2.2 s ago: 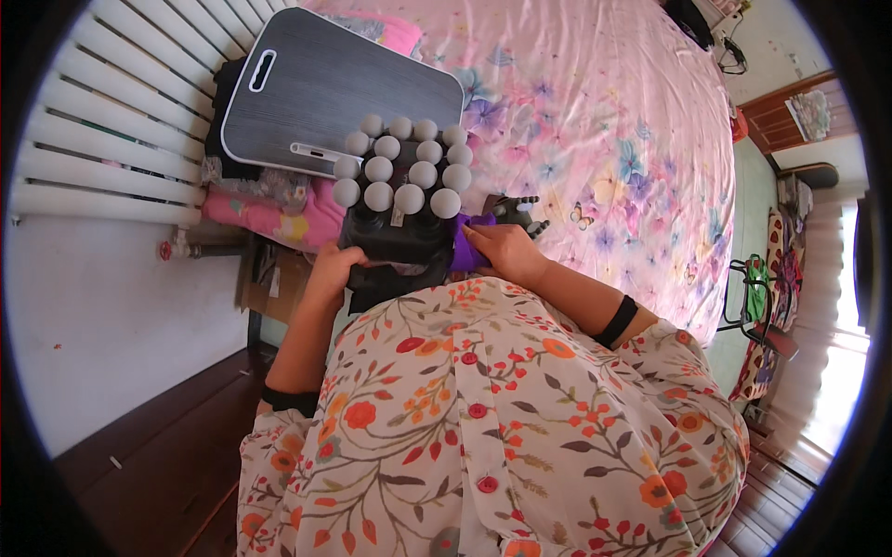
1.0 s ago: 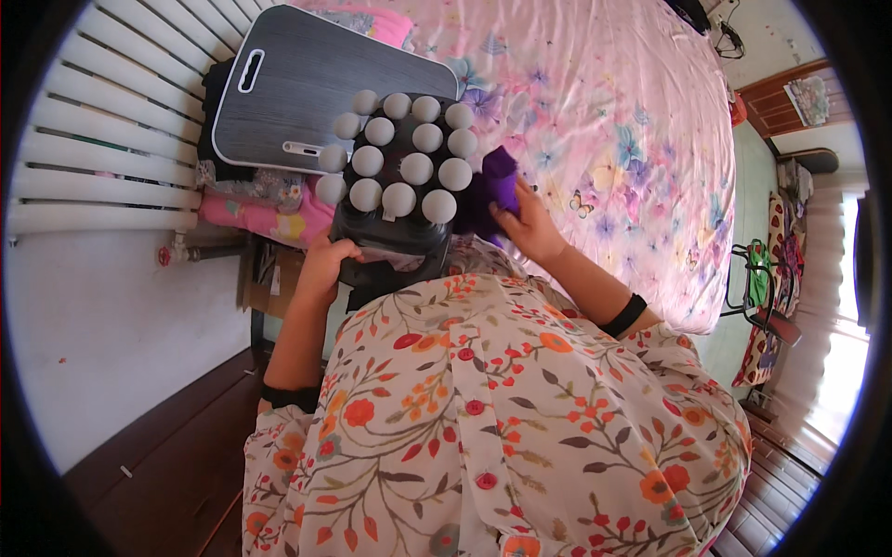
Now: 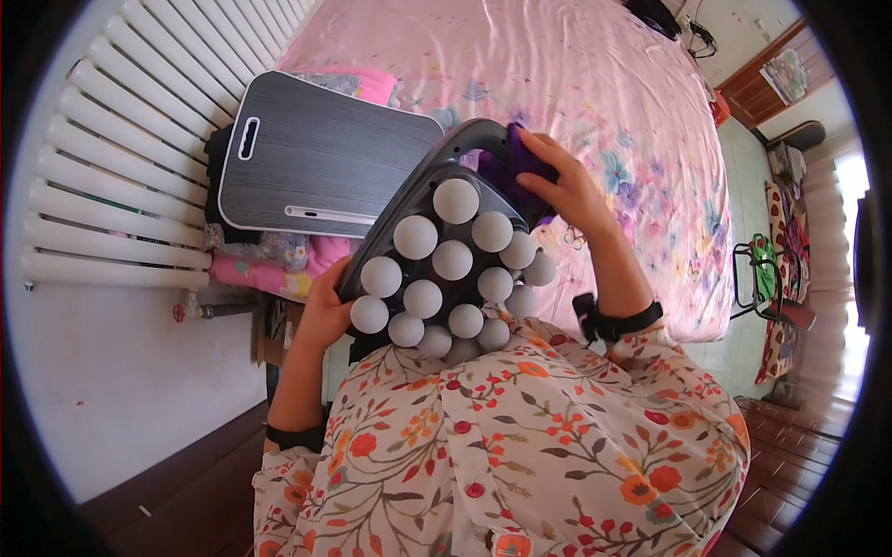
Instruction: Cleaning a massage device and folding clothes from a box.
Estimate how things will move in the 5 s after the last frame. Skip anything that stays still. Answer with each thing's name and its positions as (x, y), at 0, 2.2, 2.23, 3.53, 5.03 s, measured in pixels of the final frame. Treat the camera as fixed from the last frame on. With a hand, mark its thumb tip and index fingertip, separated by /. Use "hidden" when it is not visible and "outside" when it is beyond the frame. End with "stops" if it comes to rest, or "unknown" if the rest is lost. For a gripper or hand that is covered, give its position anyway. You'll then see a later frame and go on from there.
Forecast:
black massager with gray ball heads: (440, 244) (443, 274) (442, 278) (384, 238) (433, 204)
purple cloth: (519, 170) (420, 223) (435, 225) (462, 215) (499, 140)
left hand: (371, 297)/(364, 252) (400, 252)/(393, 228) (400, 255)/(393, 230) (381, 198)/(385, 203) (389, 293)/(381, 278)
right hand: (526, 169)/(521, 124) (437, 234)/(405, 200) (444, 231)/(415, 196) (483, 215)/(461, 194) (515, 135)/(500, 113)

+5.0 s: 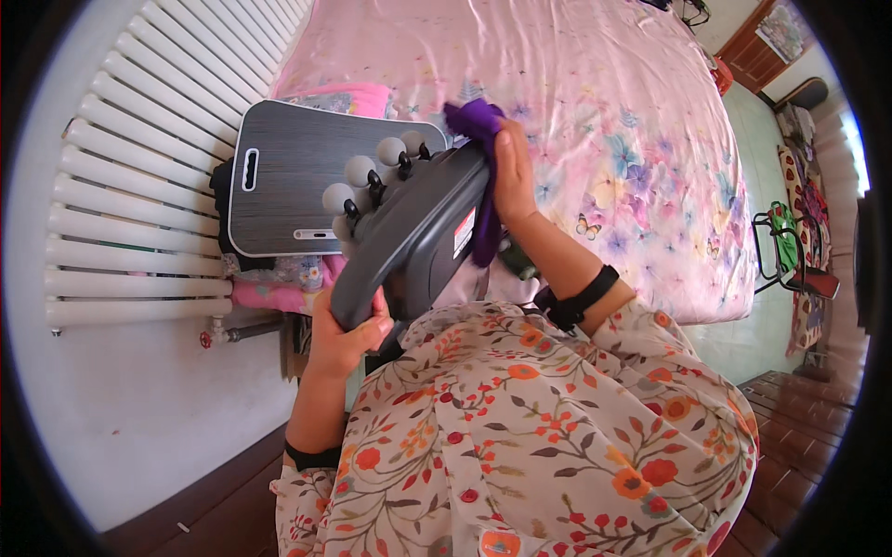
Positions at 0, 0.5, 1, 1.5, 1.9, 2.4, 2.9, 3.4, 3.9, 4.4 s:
black massager with gray ball heads: (413, 227) (387, 215) (382, 227) (408, 235) (418, 207) (468, 162) (467, 190) stops
purple cloth: (481, 146) (409, 205) (431, 175) (477, 172) (559, 237) (554, 307) (542, 302) (572, 280) (524, 217) (501, 233)
green hand-shaped neck massager: (519, 259) (519, 259) (519, 259) (519, 259) (519, 259) (519, 259) (519, 259) (514, 163) (451, 200) (433, 245)
left hand: (384, 315)/(375, 301) (349, 284)/(344, 270) (358, 290)/(351, 275) (409, 300)/(401, 286) (423, 264)/(416, 259) (481, 228)/(479, 210) (469, 254)/(473, 247) (491, 247)/(495, 246) (451, 259)/(458, 240) (441, 257)/(441, 240)
right hand: (495, 140)/(479, 118) (415, 267)/(393, 229) (433, 217)/(423, 181) (471, 176)/(463, 157) (600, 190)/(592, 207) (544, 264)/(547, 282) (543, 274)/(546, 282) (561, 255)/(557, 253) (529, 217)/(534, 188) (497, 255)/(494, 247)

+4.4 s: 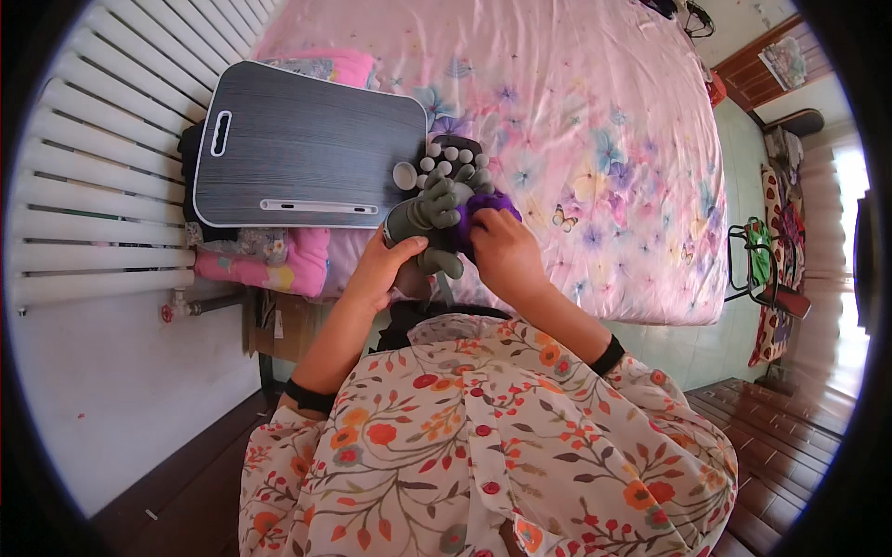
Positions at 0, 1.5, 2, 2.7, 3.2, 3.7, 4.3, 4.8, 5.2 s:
purple cloth: (486, 219) (518, 231) (482, 274) (505, 290) (512, 293) (508, 289) (509, 280) (499, 282) (503, 247)
green hand-shaped neck massager: (425, 231) (419, 230) (423, 239) (430, 253) (430, 251) (430, 250) (424, 252) (430, 231) (441, 213)
left hand: (420, 238)/(421, 220) (401, 249)/(407, 232) (409, 256)/(407, 223) (390, 261)/(414, 232) (389, 250)/(422, 242) (394, 247)/(429, 242) (382, 244)/(417, 231) (395, 241)/(427, 224) (429, 243)/(433, 215)
right hand: (480, 242)/(477, 233) (519, 199)/(508, 196) (477, 235)/(473, 223) (482, 233)/(464, 213) (475, 256)/(457, 225) (466, 253)/(455, 226) (486, 216)/(460, 218) (501, 227)/(475, 208) (488, 198)/(494, 172)

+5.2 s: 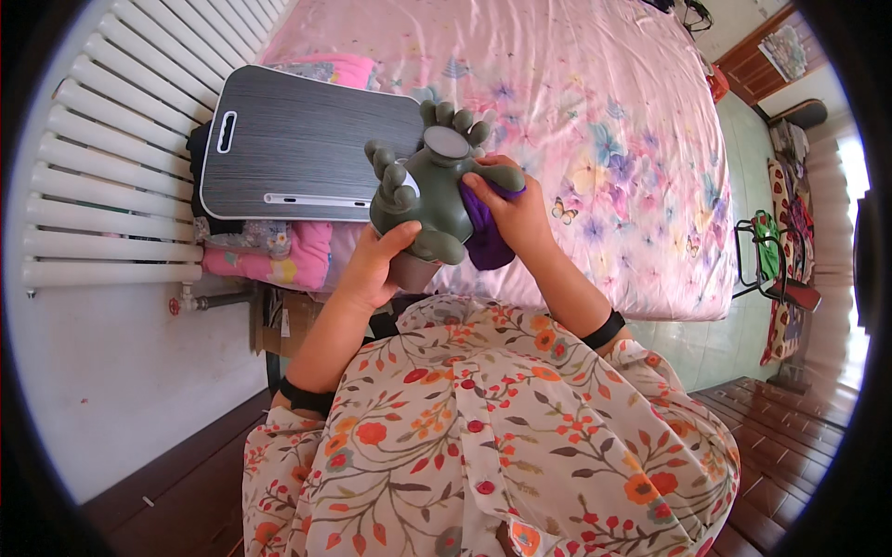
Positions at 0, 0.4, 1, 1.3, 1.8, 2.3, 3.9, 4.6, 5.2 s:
purple cloth: (488, 226) (489, 247) (481, 222) (484, 228) (468, 229) (481, 264) (460, 226) (403, 219) (427, 252)
green hand-shaped neck massager: (431, 199) (418, 210) (413, 228) (391, 214) (398, 219) (403, 219) (371, 186) (339, 186) (350, 185)
left hand: (412, 219)/(419, 196) (395, 228)/(412, 209) (378, 211)/(412, 206) (365, 198)/(393, 181) (372, 198)/(400, 186) (391, 217)/(387, 187) (359, 197)/(393, 186) (356, 199)/(375, 174) (361, 196)/(333, 184)
right hand: (470, 177)/(476, 154) (463, 202)/(462, 175) (456, 202)/(460, 144) (470, 204)/(474, 149) (444, 184)/(443, 169) (441, 229)/(433, 204) (414, 214)/(433, 191) (407, 234)/(400, 152) (421, 221)/(401, 186)

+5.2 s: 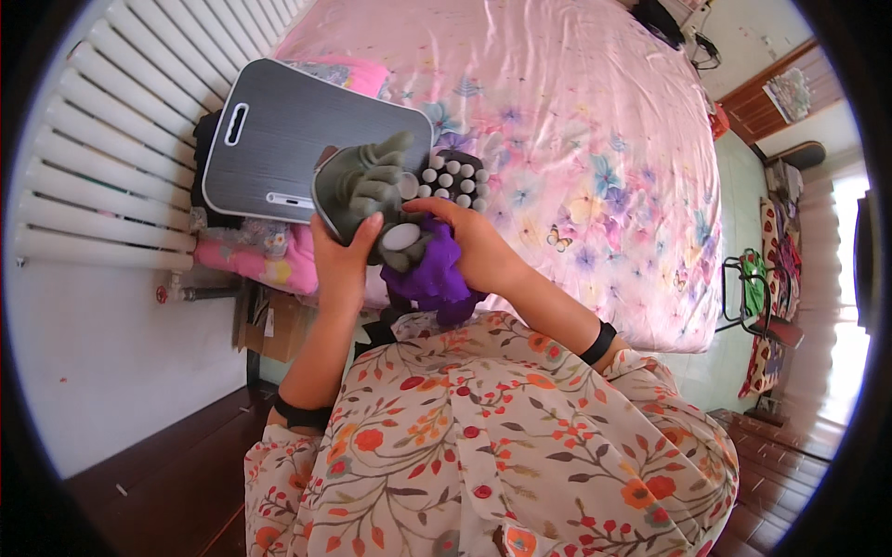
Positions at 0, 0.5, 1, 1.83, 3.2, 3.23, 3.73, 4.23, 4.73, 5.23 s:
purple cloth: (433, 272) (422, 254) (536, 208) (490, 221) (530, 244) (531, 245) (543, 185) (353, 343) (363, 305) (376, 315)
green hand-shaped neck massager: (367, 199) (392, 197) (386, 241) (442, 282) (503, 214) (503, 215) (499, 221) stops
pink plush toy: hidden hidden hidden hidden hidden hidden (307, 303) (307, 303) (332, 292) (333, 299)
left hand: (373, 210)/(344, 194) (393, 225)/(371, 204) (359, 249)/(377, 225) (433, 282)/(415, 232) (396, 296)/(396, 292) (394, 300)/(394, 296) (357, 331)/(358, 326) (317, 351)/(318, 346) (338, 349)/(335, 345) (289, 343)/(300, 350)
right hand: (430, 241)/(414, 204) (421, 269)/(404, 236) (545, 170)/(520, 146) (460, 234)/(438, 236) (521, 219)/(512, 230) (520, 217)/(511, 229) (528, 156)/(542, 156) (349, 324)/(328, 296) (362, 303)/(350, 274) (367, 305)/(363, 295)

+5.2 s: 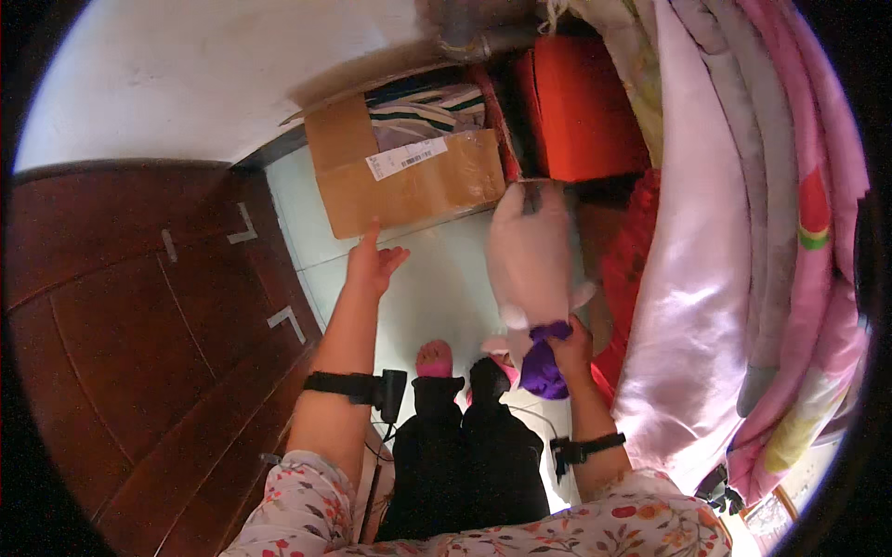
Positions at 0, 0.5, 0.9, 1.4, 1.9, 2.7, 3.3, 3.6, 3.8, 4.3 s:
purple cloth: (545, 362) (554, 390) (553, 384) (558, 398) (581, 452) outside outside outside outside outside
pink plush toy: (531, 265) (516, 296) (523, 288) (529, 312) (568, 348) (612, 556) outside outside outside outside
cardboard box of clothes: (404, 156) (409, 155) (416, 183) (426, 193) (423, 270) outside hidden hidden hidden hidden
left hand: (383, 217)/(377, 231) (376, 157)/(322, 171) (385, 201)/(335, 205) (366, 205)/(356, 196) (354, 332)/(352, 313) outside unknown
right hand: (552, 334)/(561, 313) (558, 368)/(560, 349) (557, 363)/(563, 344) (561, 375)/(567, 357) (591, 424)/(598, 409) outside outside outside outside outside

